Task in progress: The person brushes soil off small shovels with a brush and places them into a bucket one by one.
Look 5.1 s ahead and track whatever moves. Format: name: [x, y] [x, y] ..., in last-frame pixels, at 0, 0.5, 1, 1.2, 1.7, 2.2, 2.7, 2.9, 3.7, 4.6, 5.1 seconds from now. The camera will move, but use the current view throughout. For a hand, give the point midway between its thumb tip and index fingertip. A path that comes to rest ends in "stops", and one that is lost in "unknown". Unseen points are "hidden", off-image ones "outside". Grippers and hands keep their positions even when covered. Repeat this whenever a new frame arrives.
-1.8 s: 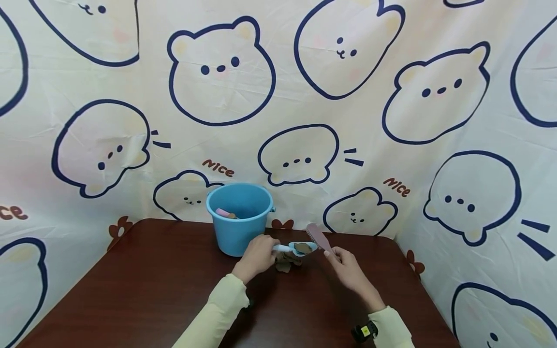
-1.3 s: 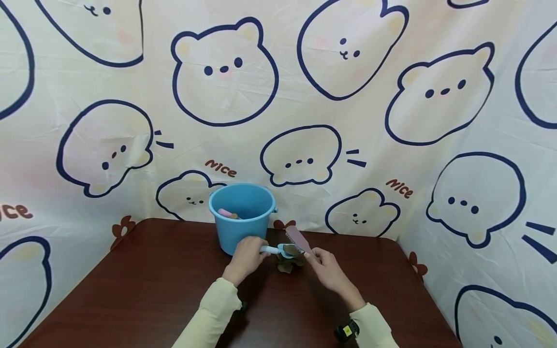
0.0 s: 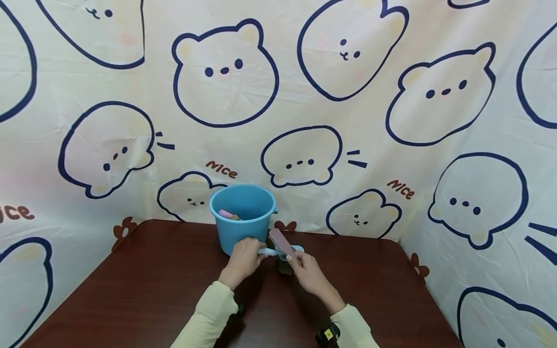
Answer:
pink brush: [284, 245] [280, 249] [286, 250] [287, 250] [294, 248] [298, 247] [303, 244] [298, 246] [280, 249] [290, 249] [295, 246]
left hand: [261, 253] [260, 253] [258, 253] [258, 252] [254, 252] [250, 252] [250, 251] [252, 251] [259, 254] [255, 251] [251, 249]
right hand: [282, 262] [280, 265] [285, 265] [286, 265] [292, 264] [297, 261] [302, 261] [295, 260] [280, 267] [288, 265] [293, 264]

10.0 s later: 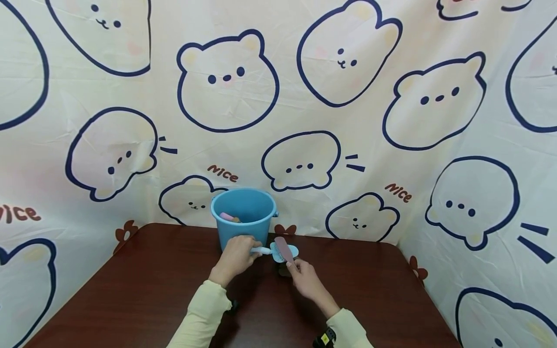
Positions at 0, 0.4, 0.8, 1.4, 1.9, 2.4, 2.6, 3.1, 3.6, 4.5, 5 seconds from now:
pink brush: [285, 251] [292, 249] [297, 249] [302, 246] [308, 243] [301, 238] [295, 239] [286, 243] [294, 242] [298, 242] [285, 245]
right hand: [283, 267] [289, 267] [295, 266] [299, 263] [304, 257] [297, 255] [292, 256] [284, 261] [290, 260] [295, 260] [283, 264]

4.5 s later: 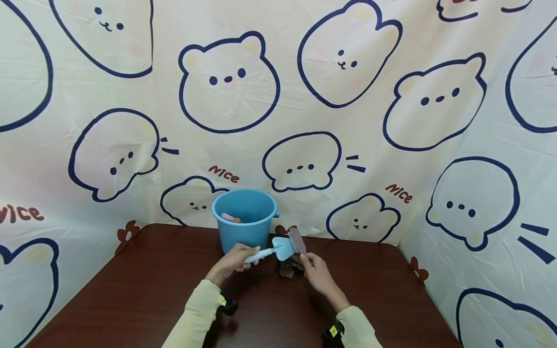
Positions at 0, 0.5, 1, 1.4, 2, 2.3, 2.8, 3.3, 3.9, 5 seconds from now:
small light blue shovel: [272, 250] [274, 252] [273, 251] [272, 250] [273, 251] [273, 251] [274, 252] [274, 252] [269, 249] [263, 218]
pink brush: [298, 243] [285, 245] [287, 246] [295, 246] [302, 247] [300, 243] [284, 245] [286, 246] [298, 244] [319, 249]
left hand: [254, 254] [256, 255] [256, 255] [255, 254] [255, 255] [255, 255] [256, 255] [256, 255] [252, 253] [248, 226]
right hand: [296, 261] [284, 264] [286, 266] [292, 264] [300, 265] [297, 262] [283, 265] [285, 266] [295, 262] [319, 262]

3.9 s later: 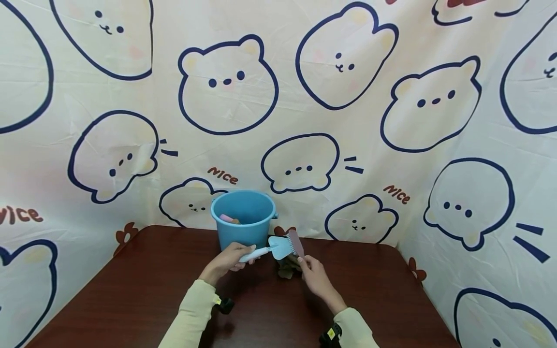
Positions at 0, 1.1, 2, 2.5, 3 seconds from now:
small light blue shovel: [268, 249] [262, 219] [256, 211] [254, 211] [257, 217]
pink brush: [297, 245] [318, 250] [331, 256] [333, 261] [334, 265]
left hand: [251, 254] [247, 227] [240, 216] stops
right hand: [294, 263] [318, 263] [332, 270] [334, 273] [335, 281]

